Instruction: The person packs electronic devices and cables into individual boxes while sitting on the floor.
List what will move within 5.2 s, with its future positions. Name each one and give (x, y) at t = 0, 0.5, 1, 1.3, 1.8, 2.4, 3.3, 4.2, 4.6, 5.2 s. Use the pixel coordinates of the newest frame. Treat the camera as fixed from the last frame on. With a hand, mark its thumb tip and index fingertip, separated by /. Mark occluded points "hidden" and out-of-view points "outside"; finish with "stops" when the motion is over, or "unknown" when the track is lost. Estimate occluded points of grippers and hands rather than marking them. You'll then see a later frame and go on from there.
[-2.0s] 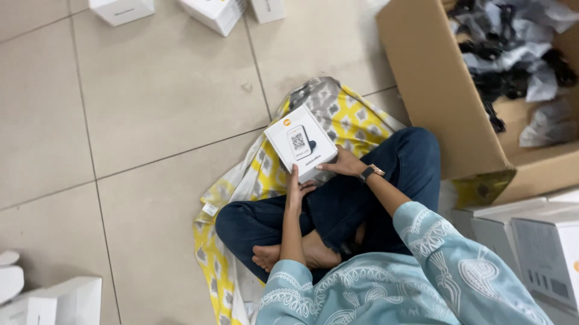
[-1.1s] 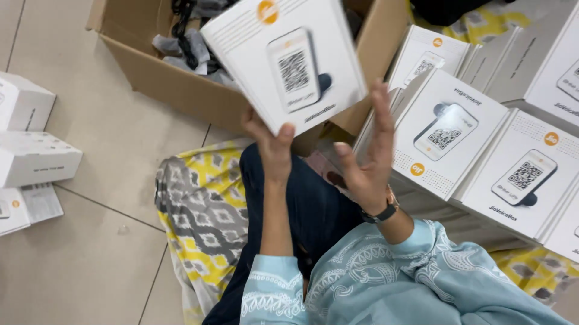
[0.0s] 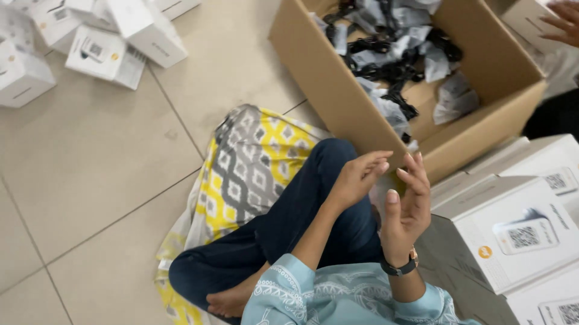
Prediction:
white JioVoiceBox box: (149, 32) hidden hidden hidden hidden (136, 24) (207, 210) (249, 210) (239, 209) (237, 220)
left hand: (387, 167)/(393, 154) outside outside outside (155, 244)/(151, 225) (173, 23)/(121, 15) (221, 232)/(174, 220) (261, 237)/(258, 239) (245, 246)/(239, 243) (237, 226)/(237, 224)
right hand: (392, 191)/(401, 171) (268, 235)/(264, 221) (226, 269)/(218, 257) (230, 260)/(223, 247) (258, 197)/(260, 155) (256, 214)/(260, 163) (252, 204)/(253, 160) (272, 224)/(260, 184) (278, 204)/(262, 185) (266, 263)/(261, 247)

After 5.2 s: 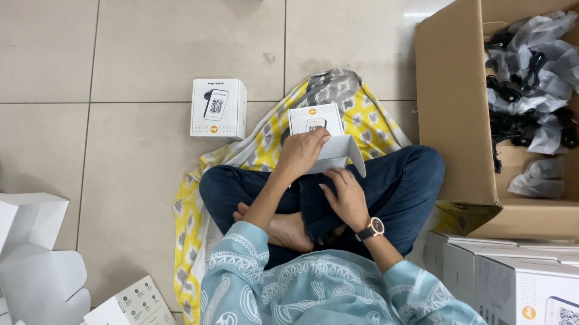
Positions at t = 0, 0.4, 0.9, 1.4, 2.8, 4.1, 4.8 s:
coiled black cable: hidden hidden hidden hidden hidden (514, 138) (501, 145)
left hand: (326, 137)/(324, 138) (326, 137)/(324, 137) (301, 46)/(309, 14) (316, 143)/(313, 118) (331, 145)/(326, 145) (496, 190)/(506, 169) (493, 192)/(506, 170)
right hand: (322, 188)/(325, 172) (314, 178)/(326, 159) (310, 179)/(320, 147) (313, 172)/(320, 151) (317, 176)/(320, 170) (495, 145)/(507, 148) (484, 162)/(493, 165)

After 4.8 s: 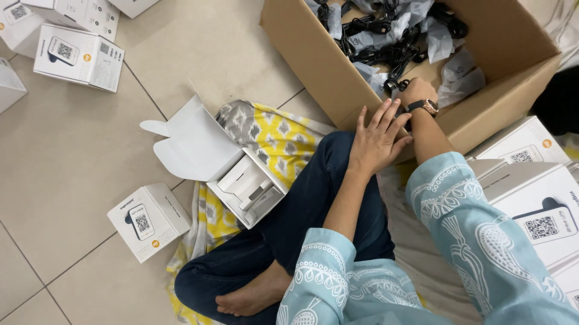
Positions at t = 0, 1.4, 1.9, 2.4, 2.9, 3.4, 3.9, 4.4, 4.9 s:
white JioVoiceBox box: (244, 186) (253, 202) (248, 197) stops
coiled black cable: (394, 85) (250, 207) (252, 202) stops
plastic-wrapped power adapter: hidden (239, 226) (237, 217) (248, 219) (259, 221) (264, 225) (260, 232) (259, 231) (242, 236)
left hand: (411, 139)/(407, 112) (252, 231)/(233, 229) (254, 242)/(237, 233) (253, 239)/(248, 239) (265, 242)/(242, 237) (260, 240)/(243, 231) (242, 239)/(250, 236) (276, 236)/(238, 228) (258, 233)/(227, 235)
right hand: (400, 93)/(410, 90) (249, 211)/(240, 191) (237, 223)/(239, 215) (249, 229)/(247, 223) (260, 211)/(256, 209) (259, 202)/(260, 213) (254, 215)/(260, 217) (256, 228)/(262, 213) (261, 207)/(259, 191)

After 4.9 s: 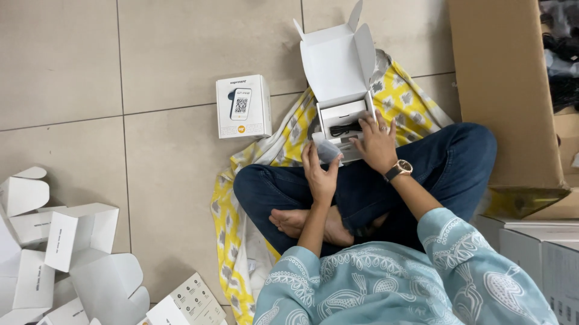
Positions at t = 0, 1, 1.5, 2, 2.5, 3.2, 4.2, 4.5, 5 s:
plastic-wrapped power adapter: (326, 149) (337, 127) (341, 126) (338, 123) (337, 120) hidden hidden hidden hidden
left hand: (341, 155)/(314, 141) (345, 133)/(339, 114) (343, 135)/(334, 111) (343, 137)/(337, 137) (342, 130)/(336, 131) (343, 123)/(335, 118) (340, 145)/(343, 107) (343, 137)/(339, 110) (331, 103)/(309, 84)
right hand: (352, 138)/(359, 123) (350, 141)/(356, 126) (349, 141)/(359, 120) (358, 130)/(372, 111) (355, 132)/(368, 116) (351, 136)/(369, 116) (349, 140)/(374, 110) (348, 143)/(375, 110) (359, 137)/(371, 115)

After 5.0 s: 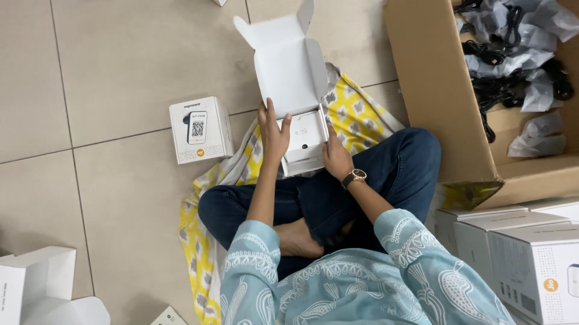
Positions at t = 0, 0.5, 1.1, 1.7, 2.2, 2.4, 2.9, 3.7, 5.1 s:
white JioVoiceBox box: (302, 134) (309, 138) (307, 141) (300, 133) (298, 132) (299, 134) (298, 129) (310, 122) outside
left hand: (290, 116)/(267, 99) (303, 161)/(296, 152) (279, 178)/(273, 167) (302, 152)/(272, 145) (306, 160)/(287, 151) (311, 171)/(285, 149) (302, 162)/(279, 156) (292, 160)/(284, 146) (522, 240)/(530, 233)
right hand: (322, 145)/(331, 122) (328, 150)/(328, 142) (360, 145)/(362, 131) (312, 144)/(322, 132) (313, 147)/(326, 137) (309, 159)/(318, 136) (314, 161)/(324, 139) (333, 151)/(340, 127) (539, 255)/outside

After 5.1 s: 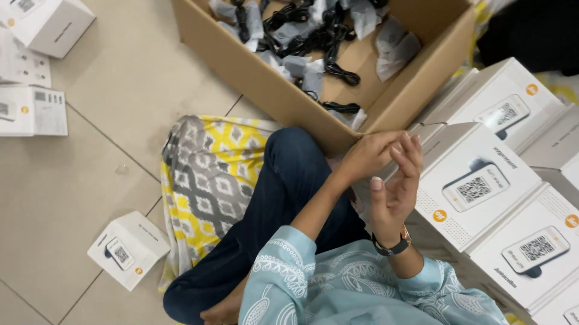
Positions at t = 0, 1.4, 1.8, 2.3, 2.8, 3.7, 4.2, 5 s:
white JioVoiceBox box: (128, 250) (102, 243) (171, 229) (213, 189) (197, 199) (187, 210) (197, 201) (182, 219)
left hand: (398, 145)/(404, 132) (135, 264)/(117, 280) (102, 257)/(86, 257) (223, 212)/(229, 203) (209, 220)/(221, 208) (215, 227)/(237, 217) (218, 228)/(242, 228) (138, 211)/(140, 187)
right hand: (374, 177)/(396, 151) (143, 243)/(142, 213) outside/(172, 297) (238, 165)/(244, 166) (225, 197)/(230, 185) (246, 184)/(243, 175) (247, 211)/(243, 205) (236, 209)/(220, 202)

